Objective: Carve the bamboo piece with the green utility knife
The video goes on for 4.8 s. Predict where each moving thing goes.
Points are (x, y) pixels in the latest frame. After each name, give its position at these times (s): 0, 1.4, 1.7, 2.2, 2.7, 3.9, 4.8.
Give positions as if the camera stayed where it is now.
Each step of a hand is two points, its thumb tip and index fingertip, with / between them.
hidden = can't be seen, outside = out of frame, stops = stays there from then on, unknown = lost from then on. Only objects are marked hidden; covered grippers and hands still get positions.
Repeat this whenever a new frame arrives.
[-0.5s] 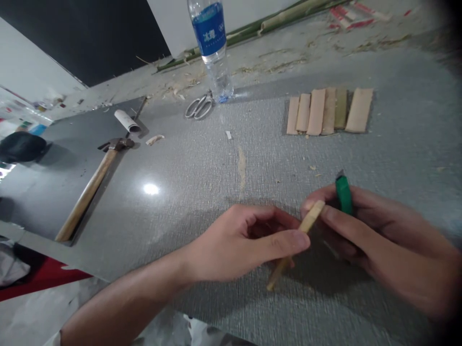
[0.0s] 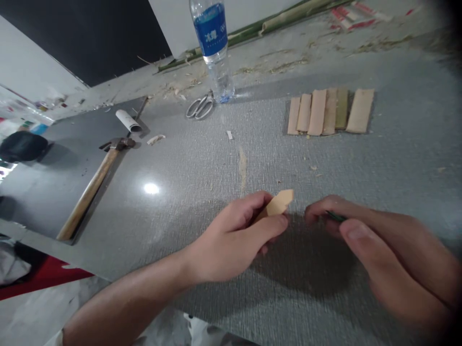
pointed bamboo strip: (271, 210) (276, 226) (279, 227) (276, 222) (281, 224) (277, 216) (280, 223)
green utility knife: hidden (305, 236) (304, 235) (302, 227) (301, 231) (330, 213) (340, 215)
left hand: (296, 214)/(277, 228) (310, 248)/(280, 252) (310, 243)/(285, 255) (298, 226)/(272, 243) (299, 240)/(283, 249) (288, 225)/(271, 238) (298, 238)/(273, 245)

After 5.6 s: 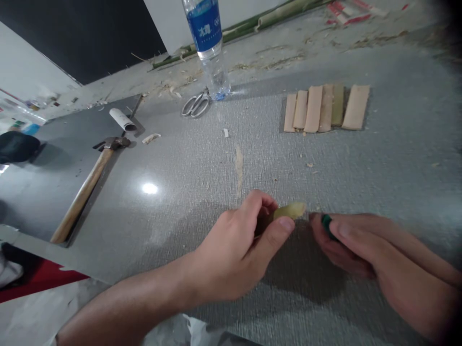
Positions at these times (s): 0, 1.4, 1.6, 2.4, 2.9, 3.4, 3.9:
pointed bamboo strip: (279, 213) (271, 222) (264, 207) (278, 218) (278, 221) (278, 221) (275, 214)
green utility knife: (329, 227) (304, 218) (312, 212) (300, 224) (300, 227) (300, 225) (331, 211)
left hand: (292, 219)/(275, 224) (291, 224)/(262, 242) (290, 214)/(260, 233) (298, 226)/(265, 240) (301, 237)/(274, 243) (302, 228)/(267, 244) (284, 222)/(273, 237)
right hand: (322, 223)/(318, 249) (287, 230)/(296, 247) (301, 218)/(309, 250) (283, 227)/(293, 254) (282, 236)/(293, 260) (287, 237)/(304, 266) (302, 211)/(297, 224)

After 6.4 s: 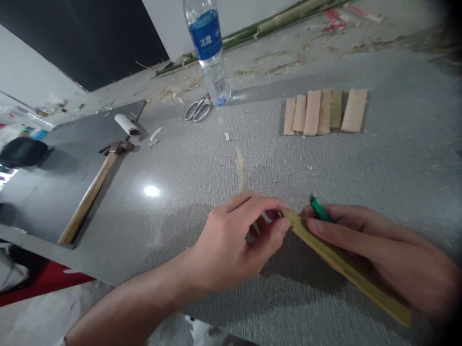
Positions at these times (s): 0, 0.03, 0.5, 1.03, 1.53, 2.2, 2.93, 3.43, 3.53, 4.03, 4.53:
pointed bamboo strip: (341, 263) (340, 263) (340, 262) (333, 269) (315, 277) (311, 266) (298, 221) (274, 211) stops
green utility knife: (322, 212) (322, 212) (322, 212) (320, 215) (314, 222) (317, 218) (337, 210) (331, 206) (330, 205) (314, 219) (301, 222)
left hand: (283, 222)/(290, 217) (280, 220)/(290, 216) (279, 223)/(288, 217) (281, 219)/(287, 218) (271, 219)/(278, 230) (256, 202)/(256, 222) (315, 236)/(299, 251) (289, 226)/(282, 226) (284, 223)/(283, 223) (287, 217)/(275, 228) (290, 217)/(272, 230)
right hand: (299, 230)/(296, 233) (299, 230)/(296, 232) (299, 229)/(298, 234) (296, 227)/(303, 247) (285, 238)/(299, 259) (294, 209)/(291, 235) (302, 206)/(292, 227) unknown

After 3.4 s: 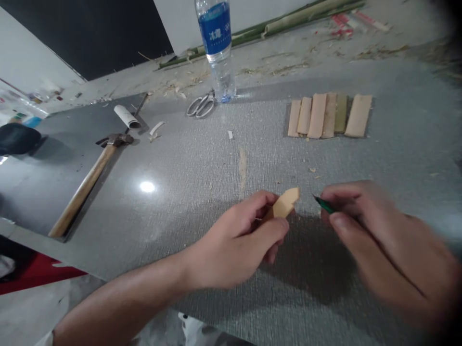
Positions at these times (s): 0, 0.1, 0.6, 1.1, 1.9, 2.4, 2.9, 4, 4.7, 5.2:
green utility knife: (334, 209) (333, 208) (317, 221) (304, 224) (303, 225) (298, 224) (298, 223) (308, 220) (303, 224) (304, 222)
left hand: (292, 227)/(285, 227) (287, 224)/(286, 224) (291, 218)/(279, 229) (293, 218)/(274, 231) (294, 218)/(272, 235) (295, 223)/(281, 232) (291, 221)/(275, 236) (290, 216)/(269, 236) (288, 222)/(273, 238) (295, 218)/(271, 238)

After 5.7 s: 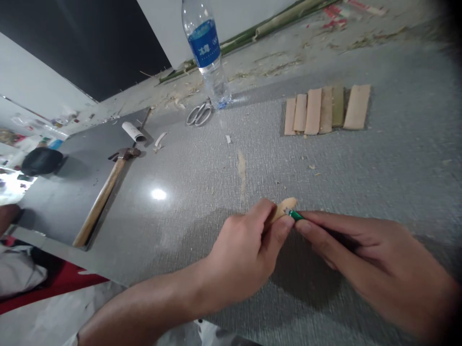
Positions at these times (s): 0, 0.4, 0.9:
green utility knife: (300, 218) (300, 216) (306, 202)
right hand: (289, 230)/(272, 233) (284, 222)/(274, 231) (290, 211)/(294, 227)

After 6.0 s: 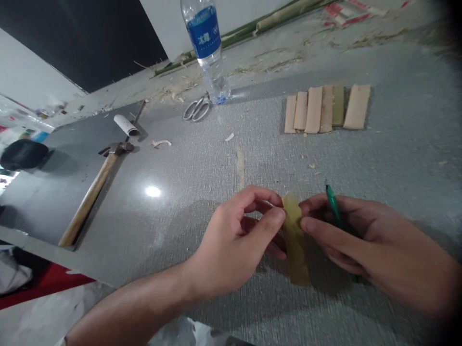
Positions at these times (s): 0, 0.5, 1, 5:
pointed bamboo strip: (295, 240) (296, 240) (299, 242) (313, 239)
green utility knife: (336, 210) (335, 209) hidden (330, 218)
left hand: (288, 209)/(284, 211) (290, 209)/(284, 214) (289, 208)/(282, 215) (236, 138)/(231, 171)

